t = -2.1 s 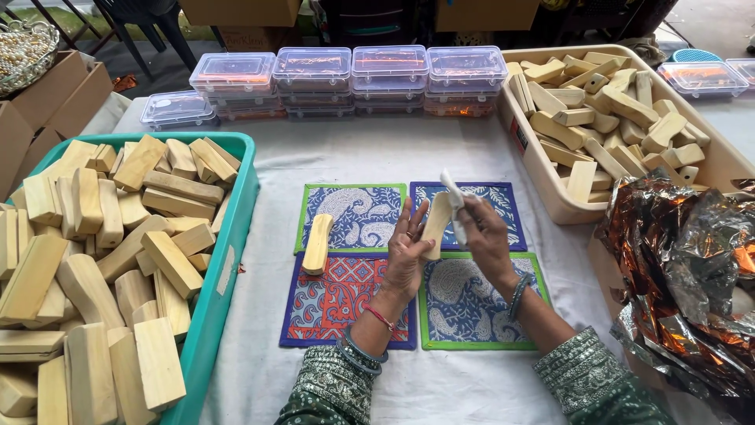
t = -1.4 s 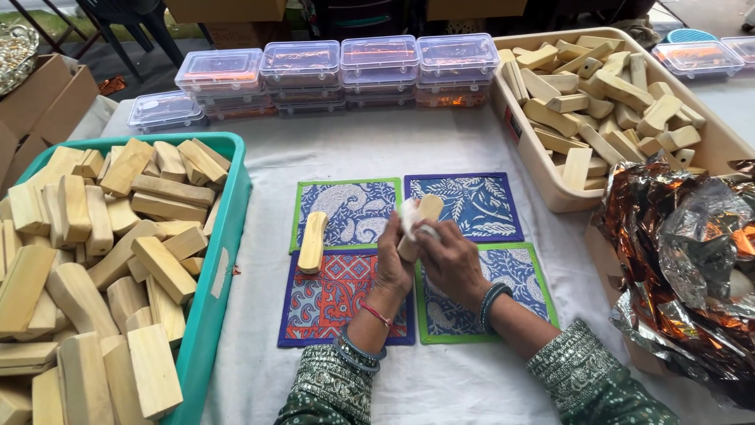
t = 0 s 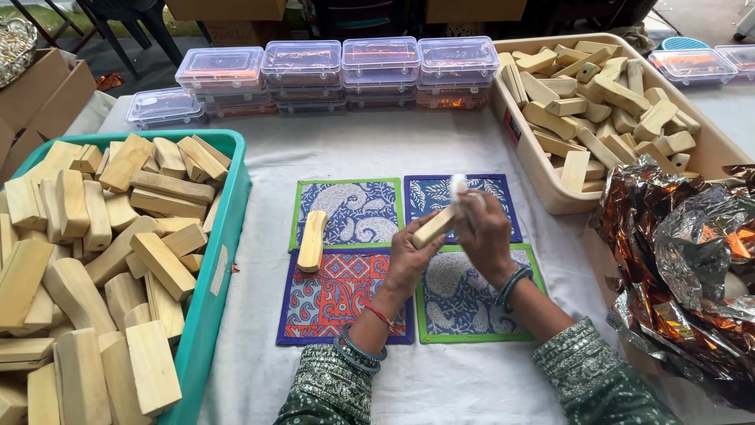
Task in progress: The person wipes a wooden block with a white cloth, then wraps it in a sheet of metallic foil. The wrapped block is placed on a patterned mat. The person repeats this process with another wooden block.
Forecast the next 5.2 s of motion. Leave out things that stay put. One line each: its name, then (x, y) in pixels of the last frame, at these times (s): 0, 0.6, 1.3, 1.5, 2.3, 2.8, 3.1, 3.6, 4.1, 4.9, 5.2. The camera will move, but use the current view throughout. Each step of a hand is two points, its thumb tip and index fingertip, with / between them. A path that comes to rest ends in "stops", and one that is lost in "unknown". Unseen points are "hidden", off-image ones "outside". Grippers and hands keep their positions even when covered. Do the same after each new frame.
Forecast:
pale curved wooden block: (434, 227) (421, 217) (444, 243) (424, 233) (427, 216) (415, 216) (407, 220) (424, 209) (431, 226) (424, 251) (420, 247)
white cloth: (459, 192) (404, 231) (456, 212) (437, 207) (414, 223) (414, 242) (429, 217) (399, 230) (449, 200) (423, 220) (419, 212)
left hand: (446, 240)/(442, 215) (402, 221)/(427, 225) (440, 231)/(455, 240) (411, 220)/(429, 221) (388, 217)/(420, 208) (375, 214)/(417, 197) (409, 219)/(403, 200) (392, 213)/(425, 206) (417, 222)/(432, 203) (395, 216)/(429, 205) (414, 216)/(424, 202)
right hand: (455, 209)/(457, 200) (415, 256)/(408, 241) (463, 207)/(459, 211) (434, 230)/(440, 208) (420, 246)/(413, 223) (409, 272)/(391, 243) (433, 233)/(429, 217) (415, 256)/(415, 227) (457, 210)/(456, 192) (428, 240)/(424, 220) (433, 232)/(429, 217)

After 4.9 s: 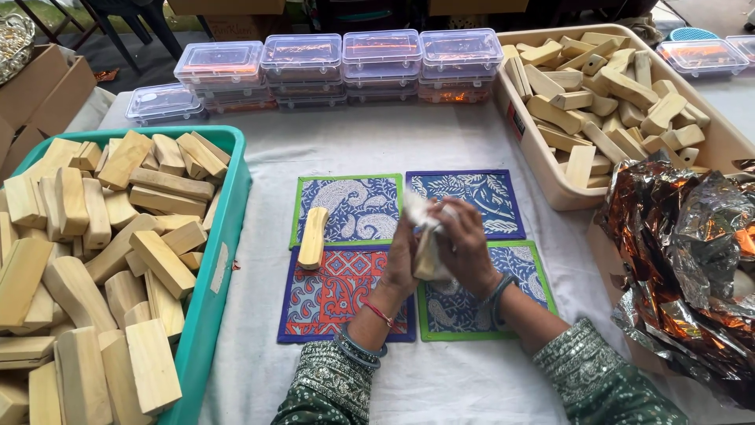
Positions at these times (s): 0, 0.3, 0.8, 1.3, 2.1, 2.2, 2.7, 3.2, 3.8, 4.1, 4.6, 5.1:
pale curved wooden block: (426, 248) (421, 245) (413, 223) (437, 200) (417, 194) (422, 200) (454, 227) (294, 226) (320, 231) (319, 230) (322, 236) (322, 236)
white cloth: (425, 217) (420, 209) (435, 234) (420, 220) (441, 222) (454, 209) (456, 191) (453, 218) (450, 222) (446, 219) (552, 225) (554, 236)
left hand: (396, 213)/(430, 201) (415, 213)/(426, 198) (389, 215)/(393, 211) (439, 237)/(428, 199) (428, 221)/(409, 193) (434, 225)/(416, 199) (462, 246)/(448, 219) (305, 239)/(286, 236) (349, 264)/(326, 249) (345, 266)/(334, 241) (382, 255)/(369, 231) (528, 293)/(535, 247)
right hand: (429, 237)/(426, 217) (434, 229)/(431, 214) (443, 235)/(440, 209) (430, 239)/(416, 220) (451, 232)/(444, 221) (473, 213)/(467, 204) (464, 209)/(460, 198) (463, 209)/(462, 214) (460, 215)/(458, 220) (453, 228)/(451, 216) (555, 247)/(550, 226) (539, 280)/(549, 242)

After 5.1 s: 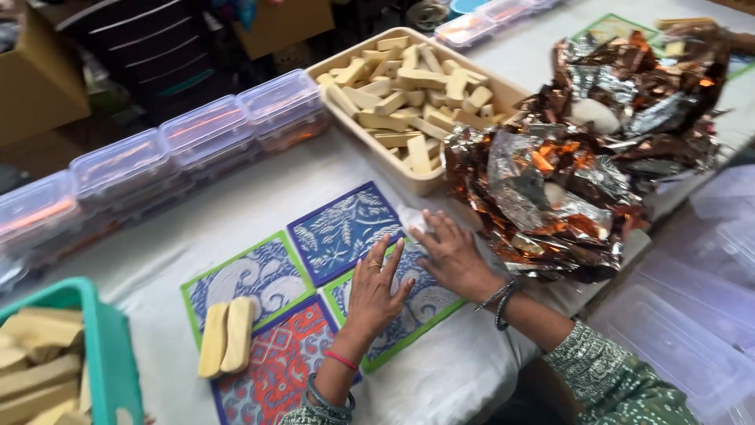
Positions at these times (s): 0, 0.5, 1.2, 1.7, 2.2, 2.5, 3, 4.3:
pale curved wooden block: (237, 334) (237, 334) (237, 334) (237, 334) (237, 334) (237, 334) (237, 334) (288, 252)
silver and copper foil sheet: (516, 177) (524, 171) (402, 214) (324, 242) (322, 282) (330, 284) (333, 289) (338, 289)
left hand: (414, 281)/(401, 239) (424, 286)/(409, 246) (423, 287)/(408, 257) (282, 274)/(277, 273) (292, 300)/(245, 278) (297, 302)/(250, 278) (328, 277)/(309, 258) (340, 281)/(307, 262)
right hand: (419, 264)/(412, 228) (495, 218)/(516, 175) (463, 176)/(456, 175) (358, 291)/(348, 289) (348, 309)/(337, 291) (312, 294)/(302, 256) (333, 287)/(320, 264) (300, 254)/(297, 241)

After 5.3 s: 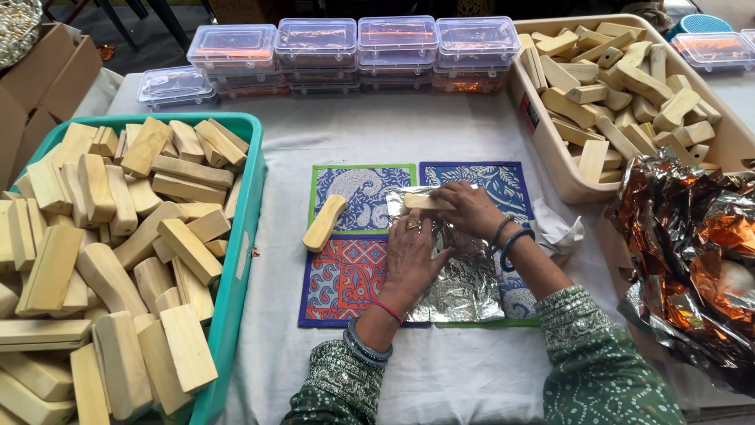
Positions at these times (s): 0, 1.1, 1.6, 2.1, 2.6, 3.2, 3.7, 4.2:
right hand: (438, 214)/(434, 196) (440, 214)/(432, 193) (441, 214)/(432, 192) (438, 216)/(430, 195) (439, 214)/(433, 194) (451, 188)/(450, 181) (462, 209)/(453, 201) (461, 217)/(455, 200)

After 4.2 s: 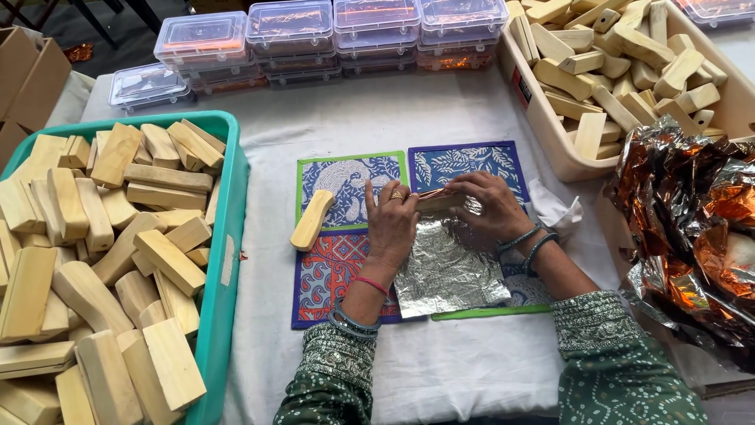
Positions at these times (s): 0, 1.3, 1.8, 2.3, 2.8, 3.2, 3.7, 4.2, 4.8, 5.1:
left hand: (417, 215)/(416, 197) (410, 226)/(414, 214) (419, 215)/(416, 205) (422, 212)/(426, 182) (419, 211)/(425, 171) (425, 221)/(424, 183) (417, 213)/(420, 209) (417, 221)/(420, 208) (422, 225)/(416, 196) (417, 222)/(419, 199)

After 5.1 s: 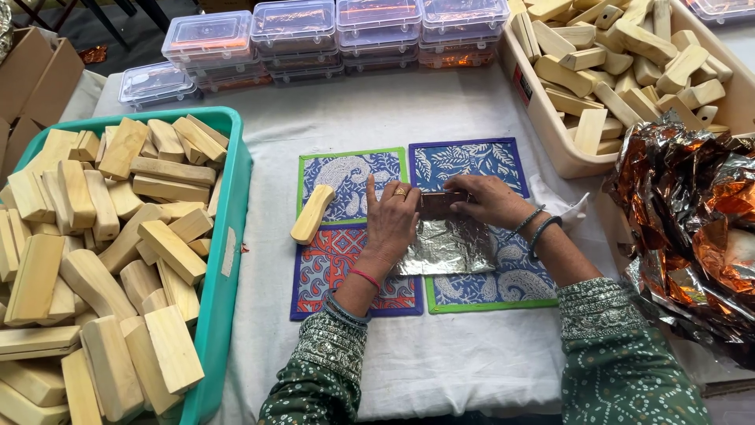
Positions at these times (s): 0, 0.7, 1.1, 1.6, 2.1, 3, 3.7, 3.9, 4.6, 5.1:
pale curved wooden block: (311, 214) (311, 214) (311, 214) (311, 214) (311, 214) (311, 214) (311, 214) (311, 214) (274, 183) (285, 197)
silver and copper foil sheet: (444, 231) (431, 227) (431, 226) (434, 208) (434, 198) (436, 197) (441, 215) (427, 219) (354, 226) (319, 223)
left hand: (415, 217)/(417, 194) (403, 209)/(410, 192) (402, 211)/(409, 207) (424, 222)/(420, 195) (423, 206)/(418, 174) (414, 212)/(415, 195) (420, 222)/(411, 213) (420, 227)/(410, 217) (293, 194)/(267, 191) (302, 204)/(280, 199)
right hand: (452, 211)/(445, 190) (448, 213)/(444, 196) (447, 215)/(445, 204) (444, 205)/(441, 180) (440, 200)/(439, 180) (464, 211)/(453, 193) (463, 226)/(454, 207) (452, 228)/(440, 204) (379, 221)/(370, 210) (335, 224)/(317, 214)

